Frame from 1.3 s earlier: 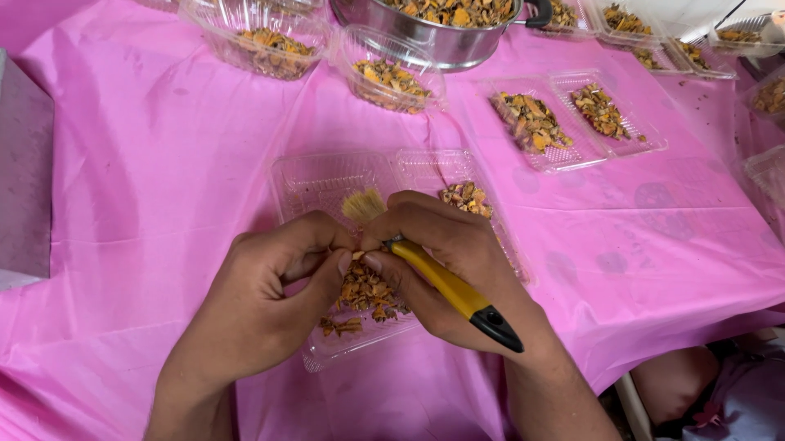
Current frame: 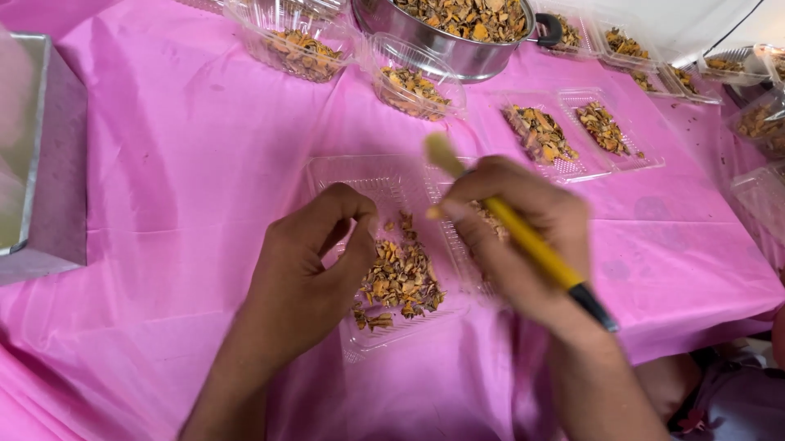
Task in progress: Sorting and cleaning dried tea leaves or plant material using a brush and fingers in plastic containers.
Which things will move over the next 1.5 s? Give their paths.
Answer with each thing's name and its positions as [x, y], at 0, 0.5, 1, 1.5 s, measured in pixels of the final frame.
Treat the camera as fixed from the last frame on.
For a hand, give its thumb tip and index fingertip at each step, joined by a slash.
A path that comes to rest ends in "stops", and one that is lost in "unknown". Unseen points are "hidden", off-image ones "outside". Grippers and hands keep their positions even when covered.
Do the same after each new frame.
yellow brush with black tip: [521, 235] [472, 262] [455, 265] [489, 274]
left hand: [372, 226]/[374, 239] [335, 235]/[343, 219] [328, 228]/[338, 224] [330, 215]/[334, 203]
right hand: [441, 209]/[442, 211] [418, 273]/[414, 262] [421, 265]/[426, 274] [445, 269]/[447, 279]

